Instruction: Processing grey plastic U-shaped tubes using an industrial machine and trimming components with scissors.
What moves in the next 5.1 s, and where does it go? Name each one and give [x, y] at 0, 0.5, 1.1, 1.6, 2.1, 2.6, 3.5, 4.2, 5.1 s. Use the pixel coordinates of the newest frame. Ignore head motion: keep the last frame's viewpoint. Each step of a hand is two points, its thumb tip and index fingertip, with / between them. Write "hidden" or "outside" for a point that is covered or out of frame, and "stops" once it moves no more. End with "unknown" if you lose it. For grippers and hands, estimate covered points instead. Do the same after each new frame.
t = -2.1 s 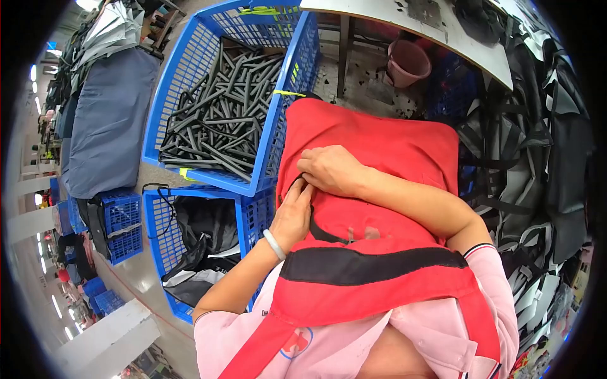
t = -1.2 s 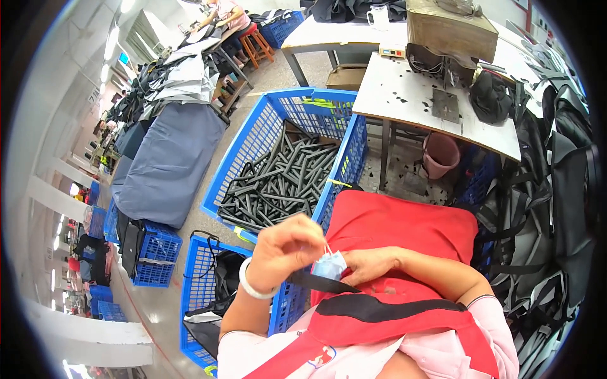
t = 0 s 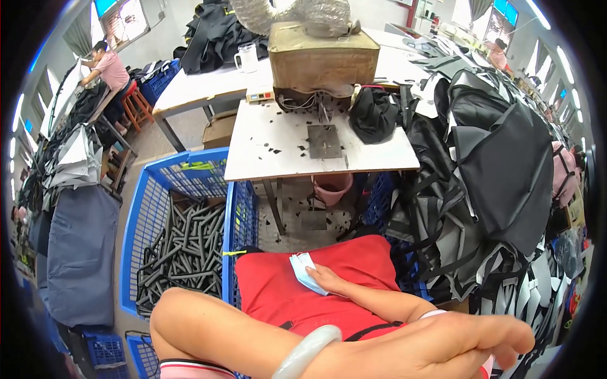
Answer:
light blue face mask: [307, 273] [307, 275] [303, 278] [302, 279] [306, 277] [305, 276] [307, 277] [307, 277] [330, 250]
left hand: [498, 363]/[531, 356] [489, 339]/[496, 325] [391, 353]/[408, 333] [238, 348]/[283, 348] outside outside outside [306, 355]/[377, 363] [285, 242]/[288, 251]
right hand: [306, 268]/[304, 268] [306, 271]/[304, 275] [302, 272]/[303, 281] [301, 274]/[304, 282] [305, 269]/[307, 277] [304, 271]/[306, 277] [305, 271]/[305, 279] [305, 272]/[305, 279] [323, 239]/[321, 246]

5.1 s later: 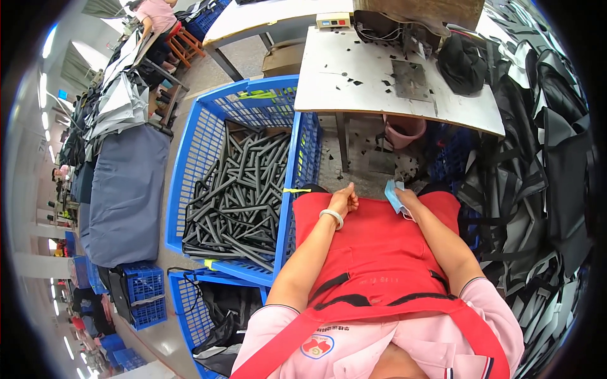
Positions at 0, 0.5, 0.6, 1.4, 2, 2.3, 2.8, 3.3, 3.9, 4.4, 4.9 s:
left hand: [351, 184]/[354, 194] [360, 195]/[359, 190] stops
right hand: [391, 186]/[387, 192] [386, 192]/[386, 196] [385, 193]/[385, 196] stops

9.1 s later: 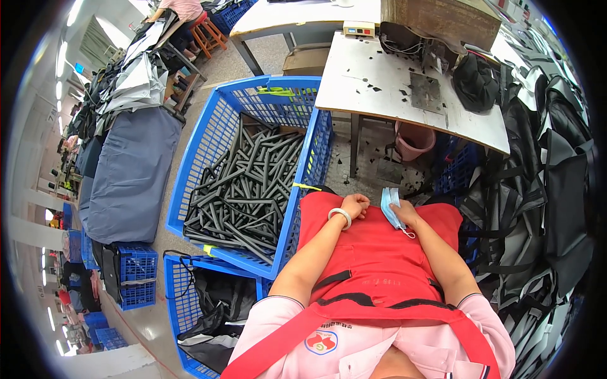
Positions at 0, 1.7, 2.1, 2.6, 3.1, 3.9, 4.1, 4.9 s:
light blue face mask: [391, 208] [391, 208] [392, 208] [391, 206] [384, 189] [386, 201] [382, 210] [387, 216]
right hand: [390, 205]/[390, 206] [390, 205]/[390, 206] [390, 205]/[390, 206] [390, 202]/[389, 203] [384, 187]/[381, 191] [391, 196]/[388, 201] [385, 201]/[384, 202] [389, 209]/[388, 205]

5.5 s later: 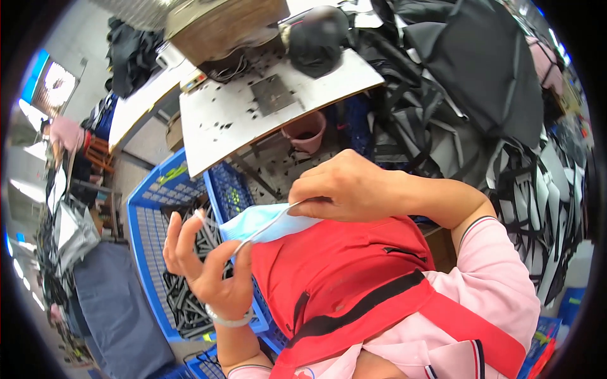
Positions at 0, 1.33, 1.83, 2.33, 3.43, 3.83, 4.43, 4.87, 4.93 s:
light blue face mask: [268, 223] [414, 373] outside outside hidden hidden hidden hidden hidden
left hand: [248, 243]/[237, 243] outside outside outside outside [382, 376]/[397, 366] [241, 288]/[240, 283] [218, 294]/[217, 290] [222, 288]/[221, 285]
right hand: [302, 213]/[303, 202] [504, 362]/[514, 361] unknown

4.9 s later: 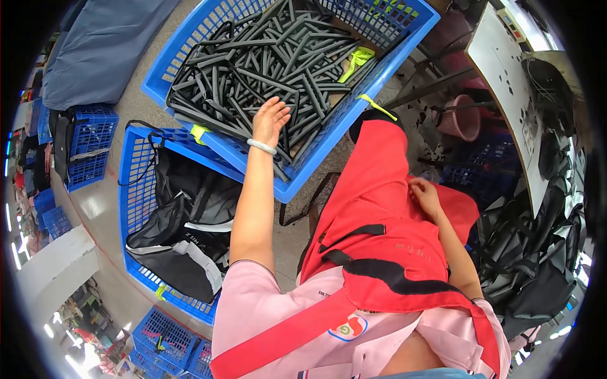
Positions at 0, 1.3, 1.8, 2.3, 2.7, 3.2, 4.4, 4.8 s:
grey plastic tube: hidden hidden hidden [295, 76] [317, 75] [325, 88] [317, 97] [317, 97]
left hand: [277, 105]/[277, 99] [319, 128]/[308, 121] [327, 127]/[321, 133] [296, 108]/[293, 106] [331, 114]/[330, 108] [324, 124]/[325, 116] [299, 102]/[300, 107] [313, 100]/[305, 93]
right hand: [413, 185]/[410, 182] [358, 72]/[357, 72] stops

